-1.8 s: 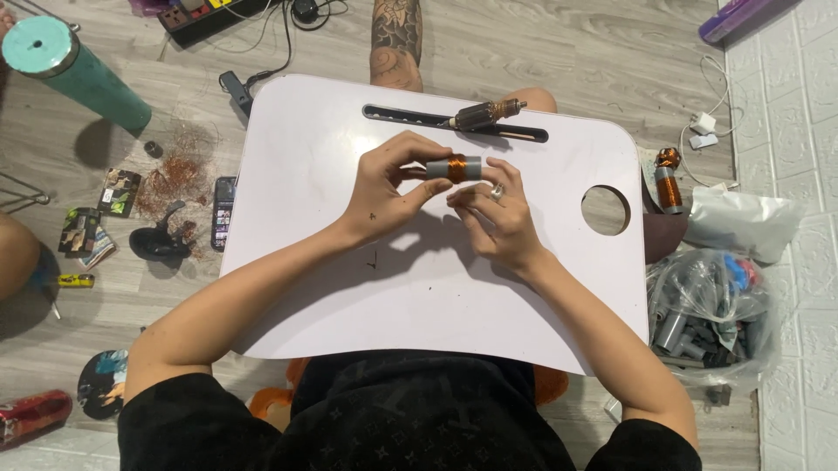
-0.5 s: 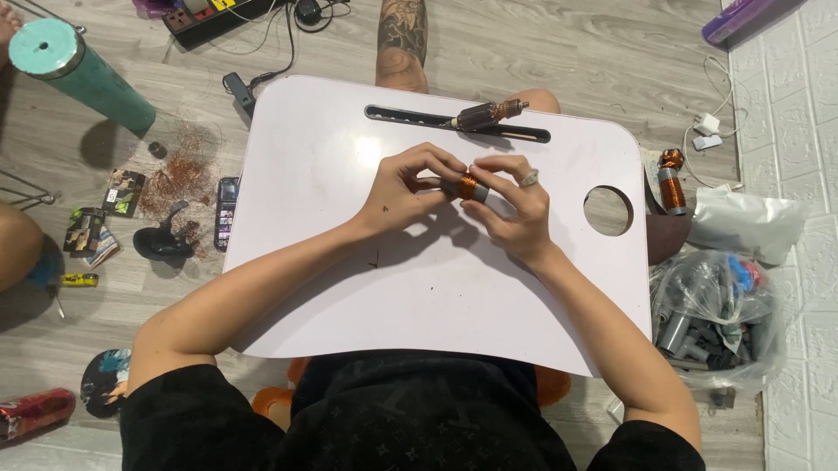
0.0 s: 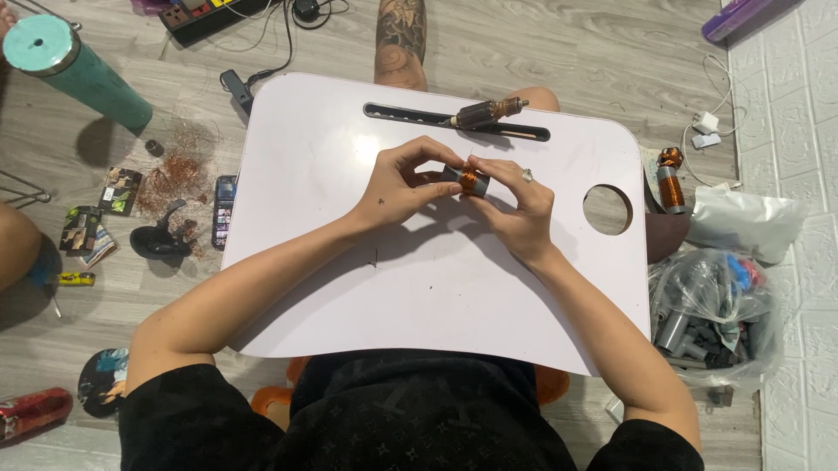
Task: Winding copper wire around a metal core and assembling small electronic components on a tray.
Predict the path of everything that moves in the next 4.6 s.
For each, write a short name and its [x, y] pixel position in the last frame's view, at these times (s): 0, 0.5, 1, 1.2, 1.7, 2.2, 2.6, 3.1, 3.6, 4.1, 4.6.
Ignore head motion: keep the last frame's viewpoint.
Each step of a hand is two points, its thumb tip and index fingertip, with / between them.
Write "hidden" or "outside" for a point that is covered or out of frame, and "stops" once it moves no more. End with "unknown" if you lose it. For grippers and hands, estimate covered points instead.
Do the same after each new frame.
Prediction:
gray tube wound with copper wire: [467, 181] [460, 179] [599, 50] [605, 122] [585, 71] [655, 100] [559, 206] outside [692, 124] [698, 170] [665, 175]
left hand: [462, 189]/[463, 163] [464, 190]/[460, 157] [438, 178]/[438, 140] [437, 175]/[438, 140] [436, 178]/[439, 145] [435, 177]/[440, 146] [436, 178]/[441, 147] [439, 181]/[444, 150] [478, 183]/[487, 169] [507, 59]/[506, 77] [539, 122]/[549, 124]
right hand: [461, 192]/[473, 161] [463, 187]/[460, 162] [584, 68]/[600, 36] [592, 143]/[608, 112] [567, 96]/[579, 54] [647, 102]/[667, 87] [547, 242]/[547, 190] outside [677, 133]/[710, 112] [662, 173]/[726, 158] [634, 170]/[692, 159]

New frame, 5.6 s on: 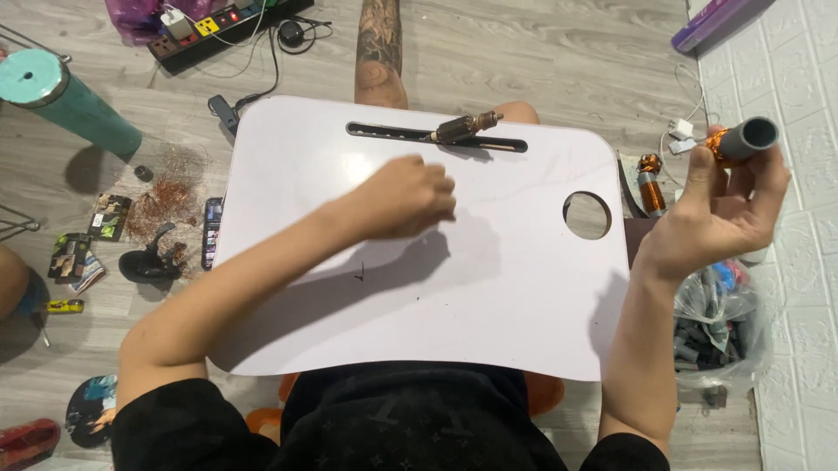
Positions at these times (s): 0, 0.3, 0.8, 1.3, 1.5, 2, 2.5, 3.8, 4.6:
gray tube wound with copper wire: [733, 143] [683, 132] [654, 142] [468, 216] [456, 223] [450, 207] [434, 190] [449, 245] [439, 214]
left hand: [454, 214]/[436, 213] [440, 242]/[429, 237] [424, 214]/[449, 178] [470, 252]/[482, 187] [461, 242]/[477, 203] [455, 217]/[466, 184] [440, 200]/[449, 179] [443, 260]/[455, 228] [443, 221]/[454, 201]
right hand: [697, 139]/[756, 130] [656, 142]/[693, 121] [630, 147]/[664, 124] [470, 218]/[480, 217] [456, 230]/[468, 225] [462, 220]/[456, 216] [463, 231]/[448, 228] [473, 212]/[458, 210] [473, 223]/[456, 225]

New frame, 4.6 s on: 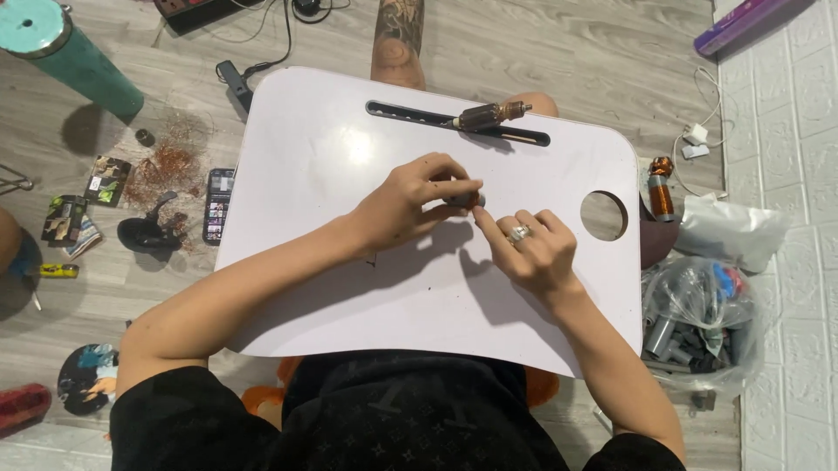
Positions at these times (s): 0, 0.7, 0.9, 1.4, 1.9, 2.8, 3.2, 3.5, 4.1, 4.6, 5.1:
gray tube wound with copper wire: [462, 199] [474, 202] [469, 194] [466, 198] [465, 210] [459, 211] [469, 200] [474, 193] [480, 185] stops
left hand: [466, 207]/[480, 186] [472, 214]/[490, 180] [473, 207]/[483, 173] [471, 210]/[478, 183] [470, 225]/[476, 193] [471, 217]/[478, 192] [478, 209]/[483, 183] [481, 212]/[481, 171] [478, 185]/[484, 164] [479, 188]/[481, 170] [480, 191]/[479, 170]
right hand: [496, 211]/[478, 212] [473, 208]/[472, 224] [473, 210]/[475, 221] [484, 207]/[483, 211] [483, 205]/[484, 207] [477, 210]/[471, 207] [479, 212]/[486, 210] [489, 215]/[509, 203] [494, 213]/[524, 211] [486, 209]/[530, 191] [479, 208]/[517, 185]

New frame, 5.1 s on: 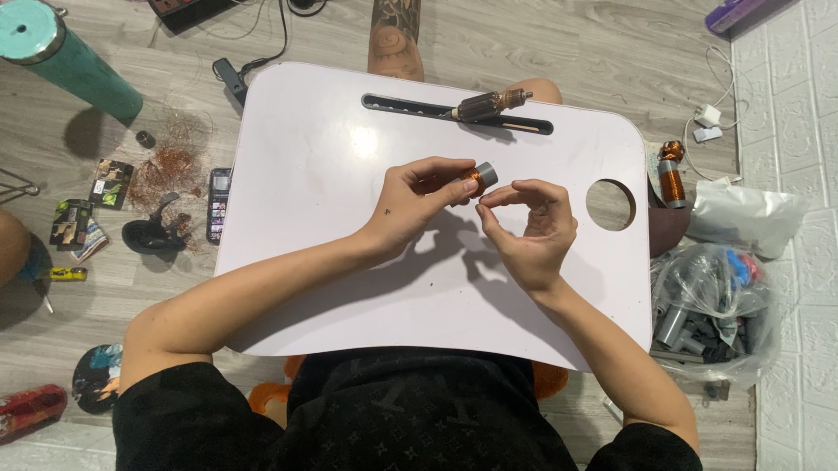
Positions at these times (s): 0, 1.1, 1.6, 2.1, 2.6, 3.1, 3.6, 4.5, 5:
left hand: [477, 185]/[476, 163] [479, 173]/[479, 151] [485, 177]/[483, 153] [485, 177]/[480, 154] [482, 170]/[478, 150] [481, 189]/[480, 164] [476, 193]/[479, 165] [479, 197]/[482, 146] [472, 197]/[476, 144]
right hand: [477, 203]/[515, 178] [480, 193]/[503, 166] [480, 191]/[497, 165] [484, 184]/[497, 162] [474, 193]/[490, 174] [480, 184]/[491, 173] [472, 188]/[480, 171] [499, 164]/[510, 151] [807, 424]/[814, 386]

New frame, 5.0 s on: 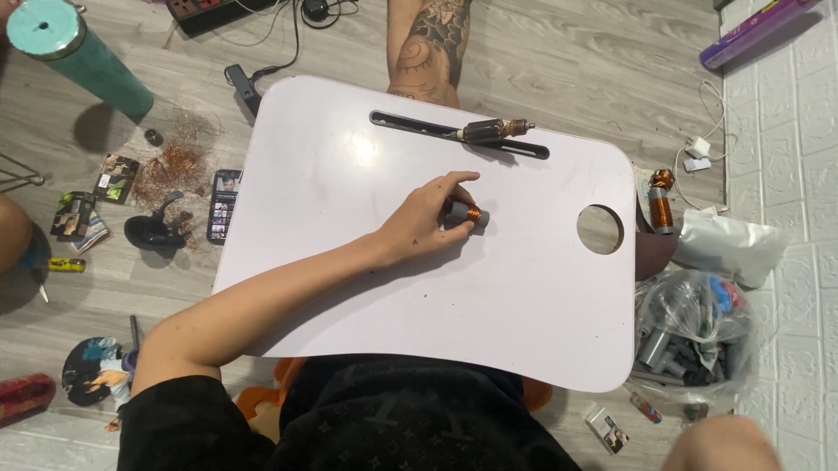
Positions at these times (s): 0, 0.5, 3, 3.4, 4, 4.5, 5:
right hand: [777, 458]/[785, 422] [742, 470]/[737, 443] [550, 201]/[610, 169] [469, 219]/[474, 190] [469, 213]/[465, 205] stops

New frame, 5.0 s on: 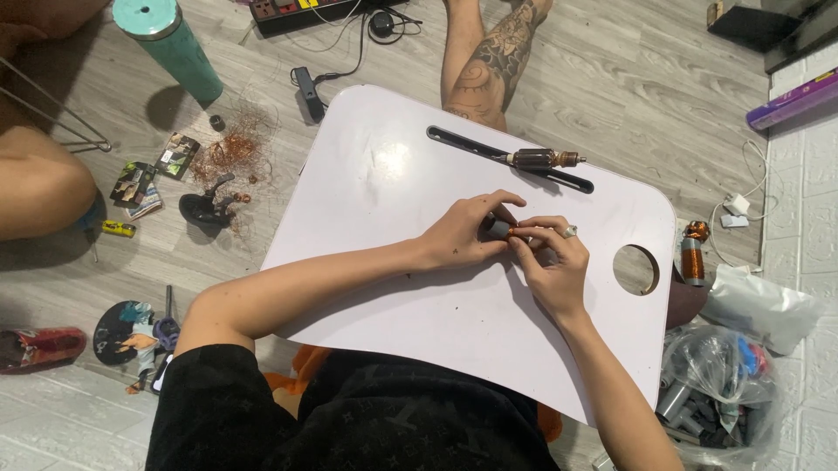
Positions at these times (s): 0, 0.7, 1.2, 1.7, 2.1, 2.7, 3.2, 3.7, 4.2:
gray tube wound with copper wire: [504, 230] [510, 228] [517, 227] [572, 207] [568, 209] [549, 217] [541, 223] [510, 236] [514, 229]
small motor armature: [540, 160] [540, 160] [540, 160] [540, 160] [540, 160] [540, 160] [563, 154] [493, 199] [500, 208]
left hand: [507, 245]/[525, 202] [510, 239]/[526, 198] [513, 242]/[529, 197] [506, 227]/[518, 185] [504, 229]/[517, 190] [512, 193]/[529, 165] [564, 169]/[582, 140] [501, 206]/[514, 181] [505, 216]/[516, 191]
right hand: [512, 236]/[514, 232] [514, 243]/[512, 238] [520, 240]/[518, 233] [569, 219]/[571, 213] [567, 219]/[568, 213] [548, 229]/[548, 225] [543, 231]/[543, 228] [538, 243]/[536, 242] [544, 235]/[542, 234]

